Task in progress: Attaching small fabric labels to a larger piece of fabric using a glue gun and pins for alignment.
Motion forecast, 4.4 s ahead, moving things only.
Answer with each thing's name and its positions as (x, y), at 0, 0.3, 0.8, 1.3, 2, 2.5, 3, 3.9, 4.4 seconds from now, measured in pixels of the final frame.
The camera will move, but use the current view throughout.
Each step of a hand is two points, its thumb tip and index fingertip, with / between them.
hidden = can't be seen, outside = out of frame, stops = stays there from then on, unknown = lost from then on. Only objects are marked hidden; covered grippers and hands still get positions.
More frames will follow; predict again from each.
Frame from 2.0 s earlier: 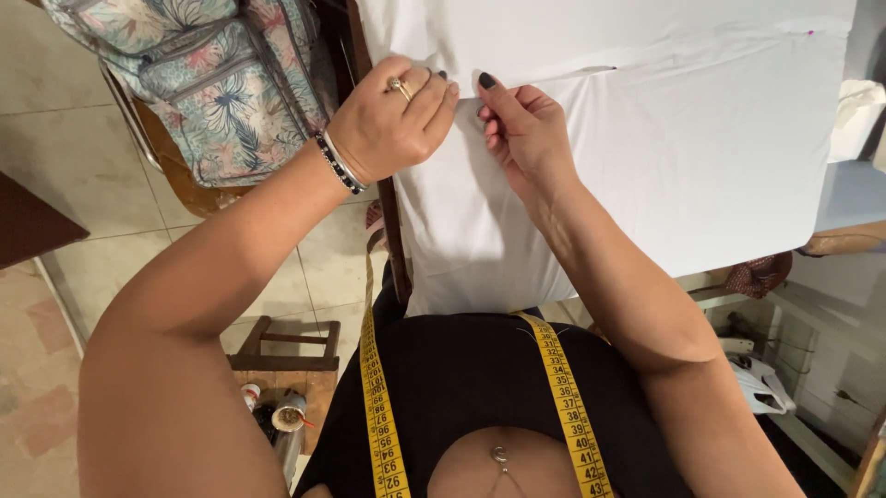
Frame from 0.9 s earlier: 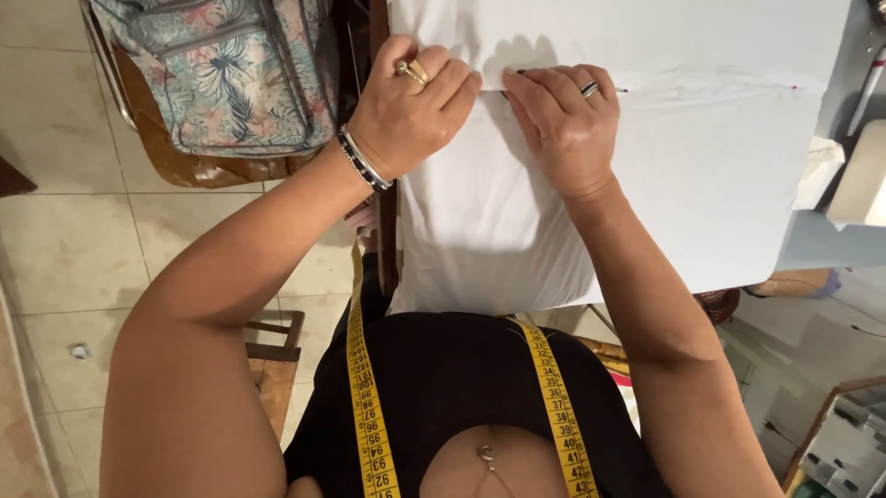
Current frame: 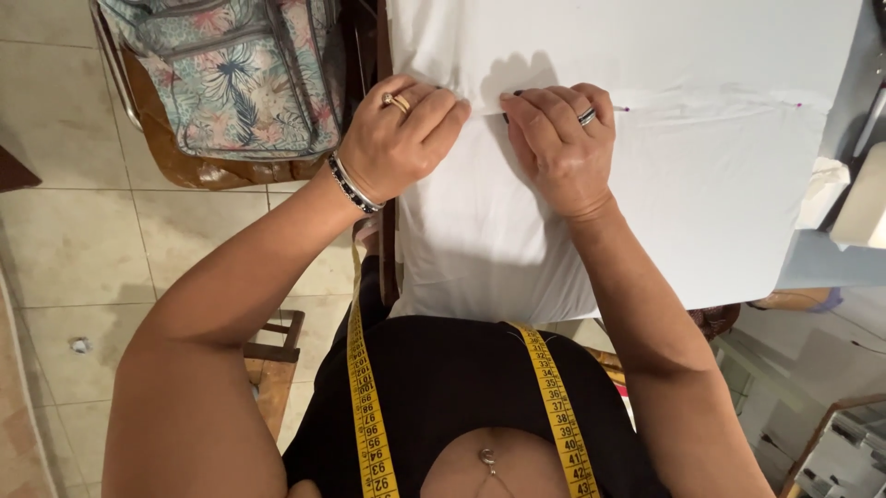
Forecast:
left hand: (463, 93)/(461, 105) (459, 86)/(460, 96) (515, 198)/(502, 128) (501, 146)/(476, 143) (476, 77)/(477, 76) (465, 90)/(464, 93) (479, 184)/(486, 145) (504, 217)/(496, 129) (505, 199)/(498, 127)
right hand: (518, 102)/(507, 99) (505, 90)/(508, 74) (519, 60)/(519, 66) (509, 76)/(507, 88) (511, 83)/(502, 89) (513, 87)/(506, 93) (506, 81)/(494, 91) (508, 94)/(493, 92) (502, 102)/(496, 91)

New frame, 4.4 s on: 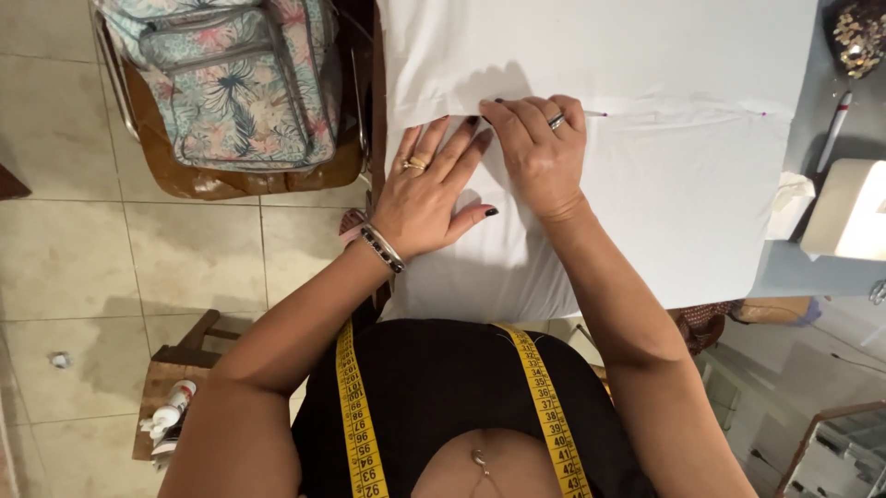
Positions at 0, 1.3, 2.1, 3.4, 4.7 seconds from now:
large white fabric cover: (592, 136) (507, 127) stops
small white fabric label: hidden hidden (810, 253) (810, 253) outside
left hand: (495, 205)/(487, 137) (718, 361)/(783, 319) (711, 162)/(734, 110) (799, 283)/(813, 274) outside
right hand: (492, 113)/(486, 103) (778, 275)/(679, 269) (868, 380)/(819, 358) (813, 256)/(817, 258) outside

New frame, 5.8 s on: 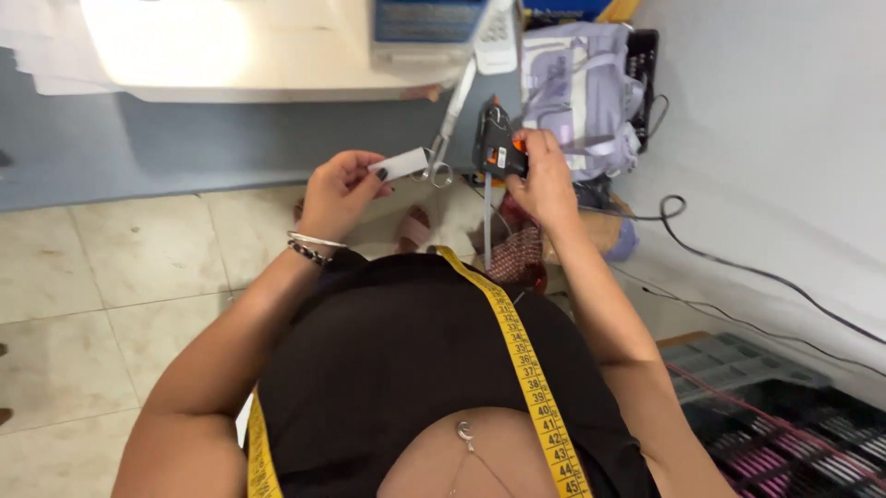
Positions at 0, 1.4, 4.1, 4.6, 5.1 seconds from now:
small white fabric label: (399, 166) (214, 123) outside outside outside
black and orange glue gun: (500, 145) (523, 140) stops
silver scissors: (446, 134) (467, 158) hidden hidden hidden
left hand: (378, 176)/(383, 162) (153, 145)/(167, 139) outside outside outside
right hand: (515, 177)/(517, 138) (453, 185)/(473, 162) unknown

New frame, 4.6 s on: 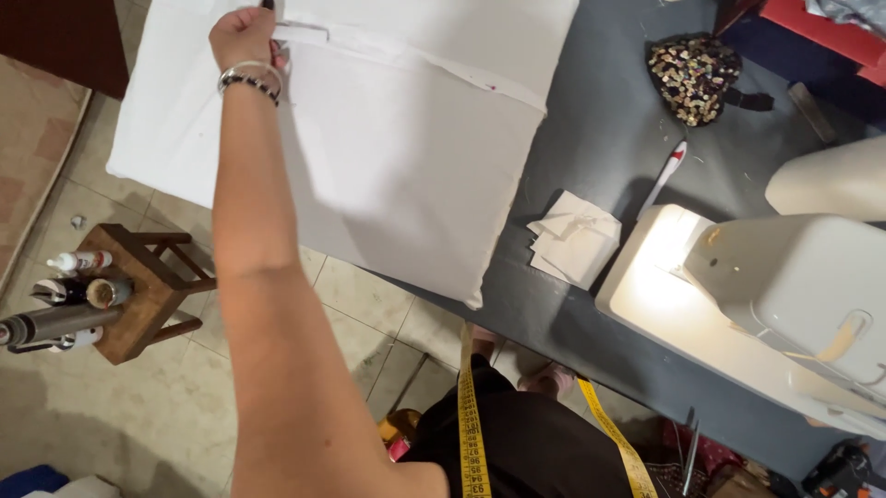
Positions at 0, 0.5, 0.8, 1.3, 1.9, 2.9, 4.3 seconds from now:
small white fabric label: (300, 33) (476, 128) (492, 87) (581, 329) (554, 335) (553, 333) (540, 293)
silver scissors: hidden hidden (690, 497) (585, 389) (554, 355) (552, 354) (573, 371)
left hand: (273, 3)/(265, 22) (444, 124)/(455, 114) (473, 79)/(477, 72) (558, 329)/(555, 318) (537, 338)/(536, 329) (540, 333)/(542, 323) (531, 302)/(534, 278)

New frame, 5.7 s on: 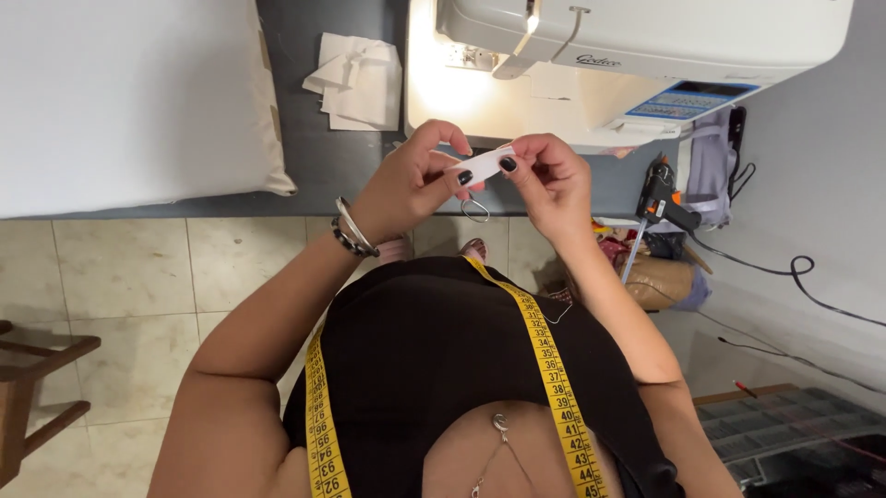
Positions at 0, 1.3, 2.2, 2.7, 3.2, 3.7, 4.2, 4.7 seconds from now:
small white fabric label: (483, 166) (586, 212) (638, 196) stops
black and orange glue gun: (660, 196) (660, 196) (693, 221) (665, 219) (664, 226) (678, 223) (686, 217) (662, 225)
left hand: (469, 179)/(470, 150) (566, 214)/(568, 205) (624, 204)/(615, 199) (617, 210)/(616, 201) (620, 213)/(622, 200) stops
right hand: (503, 159)/(507, 156) (632, 229)/(628, 206) (685, 228)/(673, 246) (663, 231)/(655, 251) (662, 235)/(656, 259) (674, 233)/(661, 255) (681, 227)/(663, 254) (662, 236)/(655, 264)

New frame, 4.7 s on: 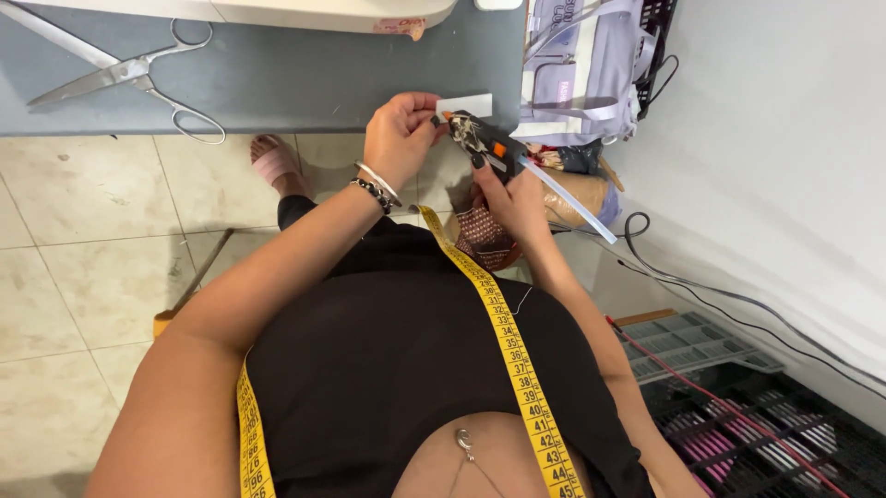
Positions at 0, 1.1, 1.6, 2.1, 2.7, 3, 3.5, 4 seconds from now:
small white fabric label: (464, 107) (461, 105) (284, 154) (213, 176) outside outside outside outside
black and orange glue gun: (485, 142) (531, 154) (461, 98) (482, 86) (482, 86) (482, 86) (482, 86) hidden
left hand: (430, 120)/(443, 106) (426, 113)/(431, 97) (224, 178)/(239, 159) (144, 196)/(162, 187) outside outside unknown
right hand: (478, 159)/(477, 197) (525, 172)/(525, 186) (507, 127)/(476, 49) (500, 152)/(510, 51) (15, 257)/outside outside outside outside

